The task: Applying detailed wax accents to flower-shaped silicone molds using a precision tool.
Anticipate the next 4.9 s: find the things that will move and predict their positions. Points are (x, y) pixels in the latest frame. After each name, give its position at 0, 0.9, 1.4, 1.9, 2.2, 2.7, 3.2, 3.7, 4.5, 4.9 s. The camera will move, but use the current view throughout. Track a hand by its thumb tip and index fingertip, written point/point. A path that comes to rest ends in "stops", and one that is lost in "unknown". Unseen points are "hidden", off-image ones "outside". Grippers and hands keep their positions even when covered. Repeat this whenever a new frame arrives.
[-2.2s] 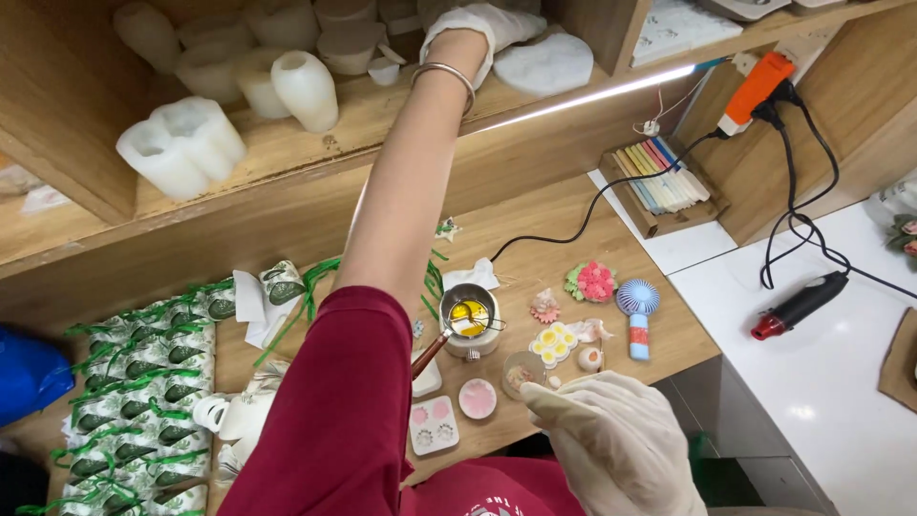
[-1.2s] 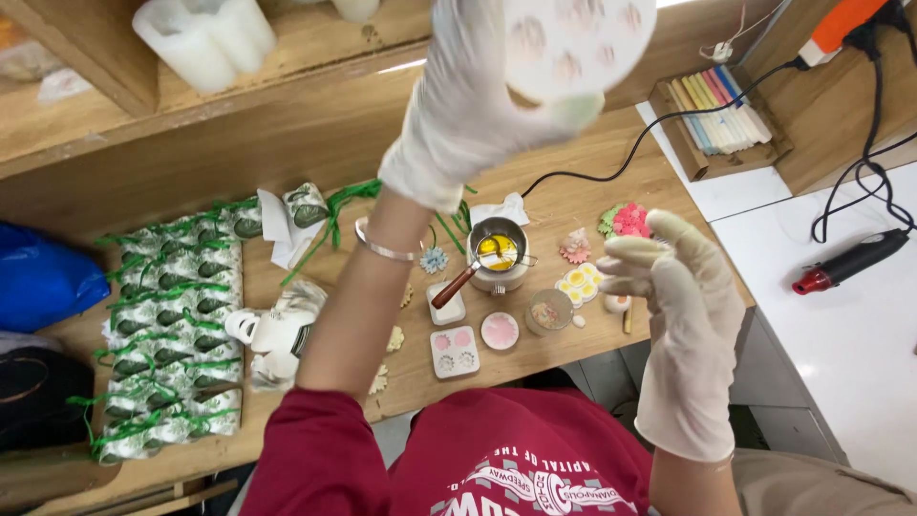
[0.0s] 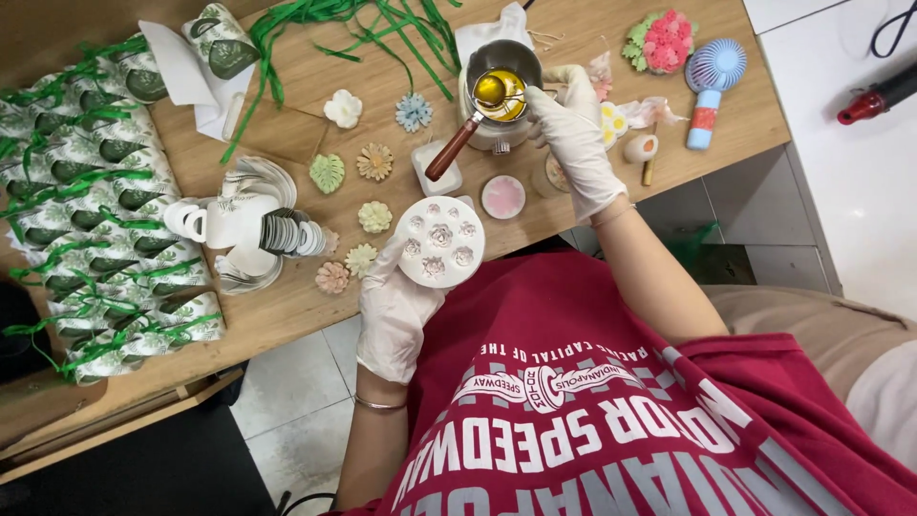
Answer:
round white silicone flower mold: (440, 241) (461, 227) (478, 190) (484, 146) (489, 135) (493, 133) (495, 140) (497, 205) (534, 235) (532, 250)
small metal spoon with wire handle: (509, 99) (505, 77) (507, 78) (506, 65) (486, 85) (481, 93) (499, 65) (502, 90) (503, 99) (503, 99)
left hand: (402, 238)/(429, 216) (411, 218)/(450, 197) (407, 172)/(457, 148) (430, 130)/(458, 115) (434, 118)/(465, 105) (439, 114)/(471, 99) (439, 122)/(467, 108) (459, 205)/(481, 183) (495, 233)/(506, 189) (489, 224)/(504, 208)
right hand: (527, 87)/(542, 75) (529, 59)/(519, 60) (563, 55)/(547, 58) (594, 35)/(566, 41) (576, 48)/(549, 57) (565, 60)/(542, 67) (594, 34)/(567, 40) (528, 67)/(531, 65) (671, 133)/(667, 137) (657, 159)/(680, 139)

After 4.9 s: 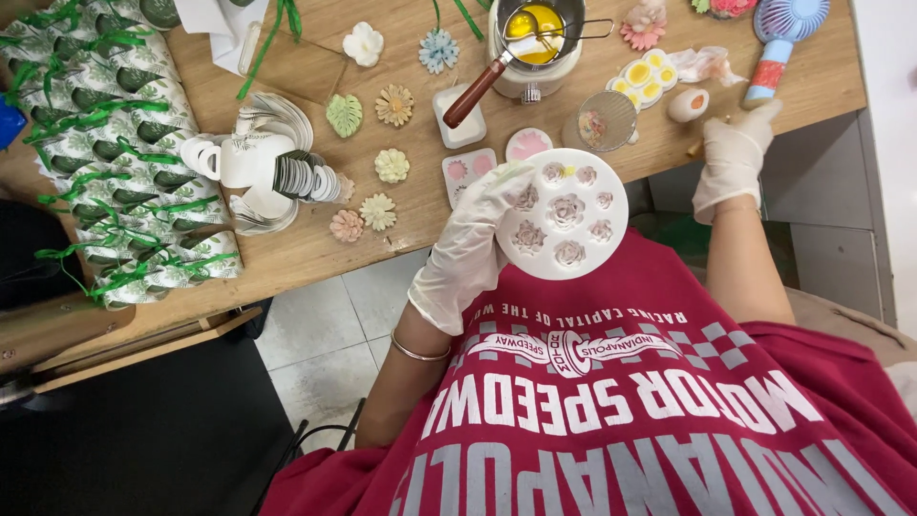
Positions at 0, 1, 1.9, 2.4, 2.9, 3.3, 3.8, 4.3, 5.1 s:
round white silicone flower mold: (563, 214) (555, 218) (565, 222) (576, 243) (558, 232) (584, 250) (589, 245) (568, 222) (587, 211)
wooden-handled needle tool: (699, 145) (643, 197) (683, 161) (672, 126) (724, 112) (673, 136) (699, 120) (865, 99) (800, 85)
left hand: (519, 181)/(537, 164) (533, 187)/(547, 173) (581, 178)/(565, 131) (582, 199)/(594, 182) (549, 182)/(567, 174) (591, 199)/(604, 198) (600, 202)/(607, 195) (552, 178)/(557, 148) (570, 183)/(570, 146)
right hand: (714, 119)/(745, 97) (608, 195)/(607, 201) (642, 183)/(635, 182) (637, 157)/(629, 141) (720, 136)/(706, 129) (651, 179)/(639, 163) (674, 164)/(665, 154) (839, 106)/(789, 98) (748, 131)/(698, 119)

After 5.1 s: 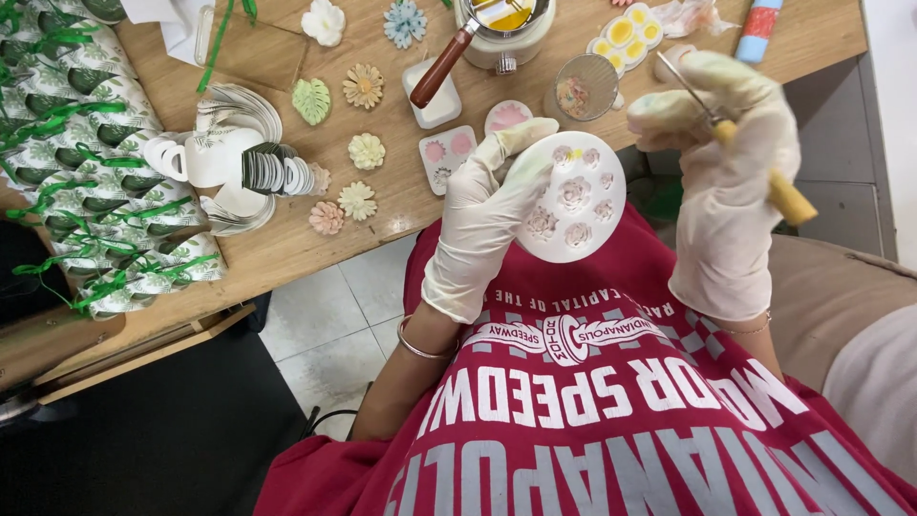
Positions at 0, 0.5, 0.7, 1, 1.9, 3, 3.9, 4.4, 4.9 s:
round white silicone flower mold: (569, 196) (564, 186) (564, 184) (564, 181) (568, 182) (525, 192) (512, 178) (539, 194) (543, 207)
wooden-handled needle tool: (742, 148) (651, 234) (643, 233) (642, 230) (633, 238) (657, 78) (631, 133) (634, 154) (647, 138)
left hand: (548, 168)/(547, 125) (536, 159)/(526, 133) (541, 164)/(523, 134) (550, 165)/(531, 136) (546, 166)/(529, 134) (498, 164)/(490, 144) (474, 155)/(475, 122) (488, 162)/(504, 138) (502, 173)/(518, 142)
right hand: (737, 109)/(683, 93) (596, 194)/(605, 192) (585, 194)/(599, 195) (588, 187)/(597, 187) (585, 189)/(591, 195) (605, 66)/(601, 59) (594, 123)/(575, 109) (608, 166)/(589, 156) (607, 145)/(607, 159)

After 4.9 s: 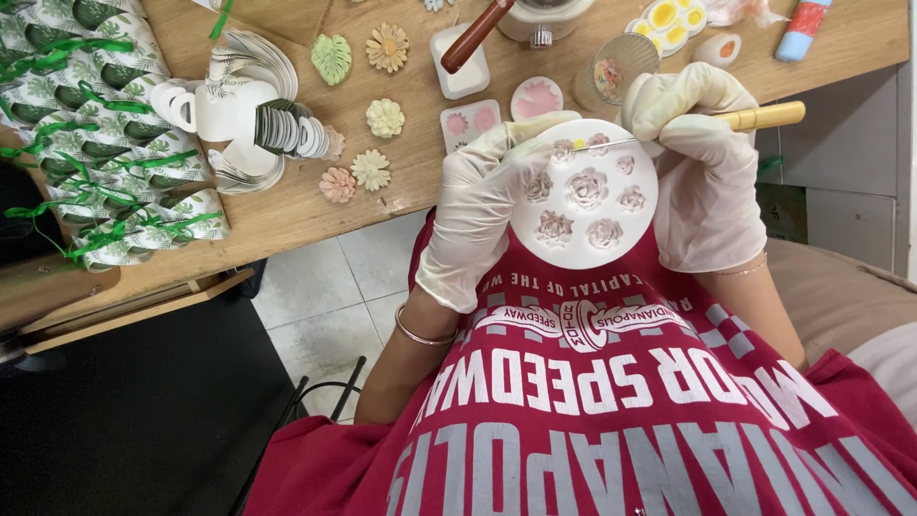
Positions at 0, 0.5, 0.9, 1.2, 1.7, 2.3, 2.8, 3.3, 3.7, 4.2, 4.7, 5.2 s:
round white silicone flower mold: (583, 192) (578, 190) (561, 195) (561, 184) (581, 159) (575, 151) (577, 148) (573, 151) (575, 156) (547, 162) (582, 156) (587, 156)
wooden-handled needle tool: (709, 125) (716, 77) (654, 6) (667, 31) (678, 217) (619, 223) (612, 220) (611, 218) (671, 186) (590, 56) (757, 136) (650, 211)
left hand: (545, 151)/(562, 120) (547, 152)/(560, 128) (533, 156)/(544, 133) (527, 150)/(538, 124) (554, 146)/(557, 108) (554, 145)/(553, 109) (552, 142)/(551, 108) (545, 141)/(550, 106) (538, 140)/(547, 105) (508, 140)/(519, 117) (531, 136)/(545, 110) (547, 144)/(554, 113)
right hand: (663, 129)/(660, 145) (689, 63)/(683, 73) outside (665, 1)/(655, 14) (623, 167)/(638, 175) (588, 180)/(597, 181) (580, 177)/(592, 173) (577, 172)/(589, 172) (618, 150)/(629, 142) (586, 44)/(574, 31) (693, 97)/(696, 86) (611, 167)/(619, 161)

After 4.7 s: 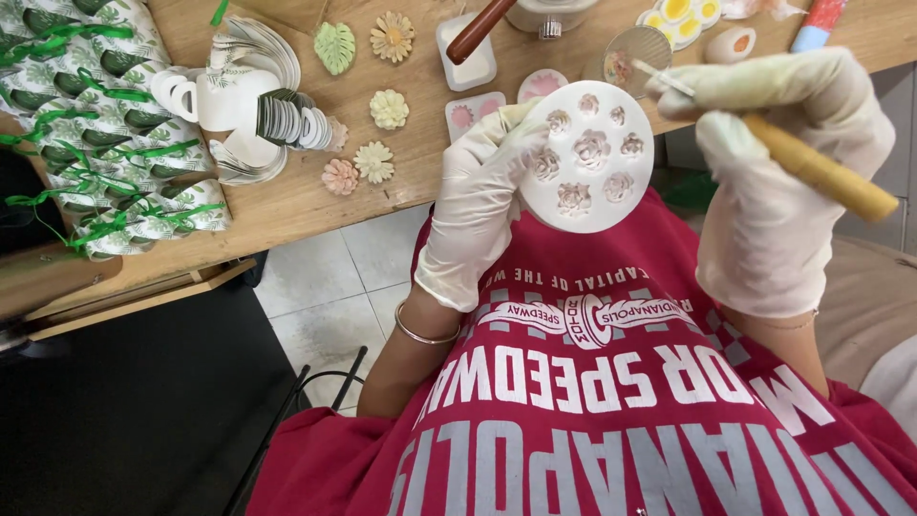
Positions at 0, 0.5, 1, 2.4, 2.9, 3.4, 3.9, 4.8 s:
round white silicone flower mold: (586, 155) (592, 155) (597, 161) (604, 161) (598, 159) (556, 151) (585, 164) (588, 149)
wooden-handled needle tool: (771, 139) (656, 214) (650, 222) (669, 224) (676, 210) (605, 31) (701, 191) (643, 200)
left hand: (534, 134)/(549, 107) (551, 142)/(558, 110) (554, 149)/(562, 113) (549, 146)/(567, 117) (540, 142)/(559, 110) (488, 134)/(509, 111) (524, 127)/(555, 112) (527, 120)/(554, 106)
right hand: (704, 97)/(708, 86) (617, 169)/(626, 163) (612, 175)/(620, 169) (631, 174)/(639, 174) (634, 169)/(646, 160) (595, 16)/(595, 9) (670, 152)/(665, 138) (605, 162)/(598, 149)

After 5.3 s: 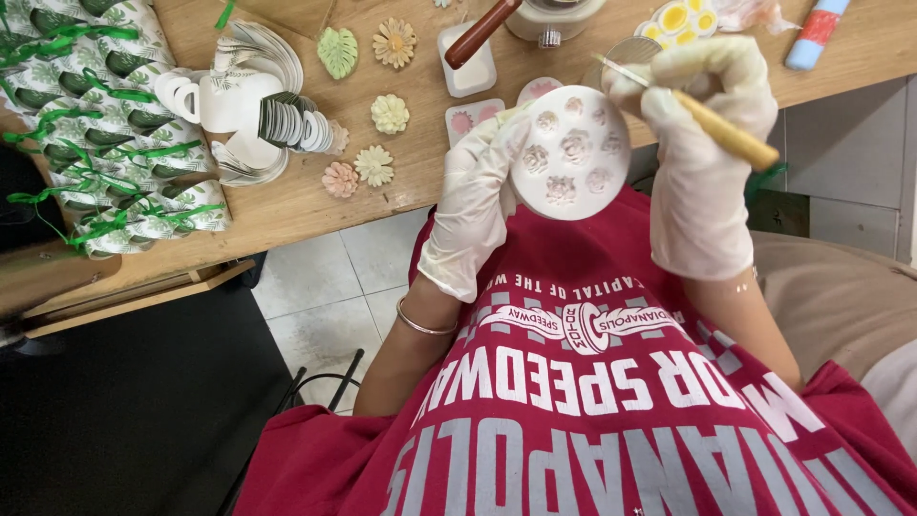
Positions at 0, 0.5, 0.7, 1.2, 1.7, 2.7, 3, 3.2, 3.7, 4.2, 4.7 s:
round white silicone flower mold: (570, 152) (518, 169) (523, 163) (524, 162) (534, 158) (565, 155) (595, 141) (589, 137) (590, 146) (594, 150) (601, 125)
wooden-handled needle tool: (692, 110) (585, 95) (595, 95) (613, 51) (593, 56) (744, 91) (678, 237) (644, 231) (651, 229) (654, 238) (630, 220)
left hand: (515, 127)/(537, 110) (471, 146)/(489, 129) (471, 140)/(490, 119) (469, 139)/(489, 119) (475, 137)/(495, 114) (487, 123)/(521, 103) (511, 118)/(552, 104) (513, 125)/(539, 105) (514, 126)/(546, 117) (520, 134)/(547, 118) (520, 102)/(556, 87)
right hand: (645, 84)/(657, 66) (587, 84)/(570, 66) (581, 88)/(574, 67) (584, 36)/(592, 28) (577, 44)/(577, 31) (709, 87)/(702, 57) (615, 195)/(621, 191) (590, 197)/(591, 203) (592, 196)/(590, 193) (594, 204)/(594, 205) (578, 182)/(587, 175)

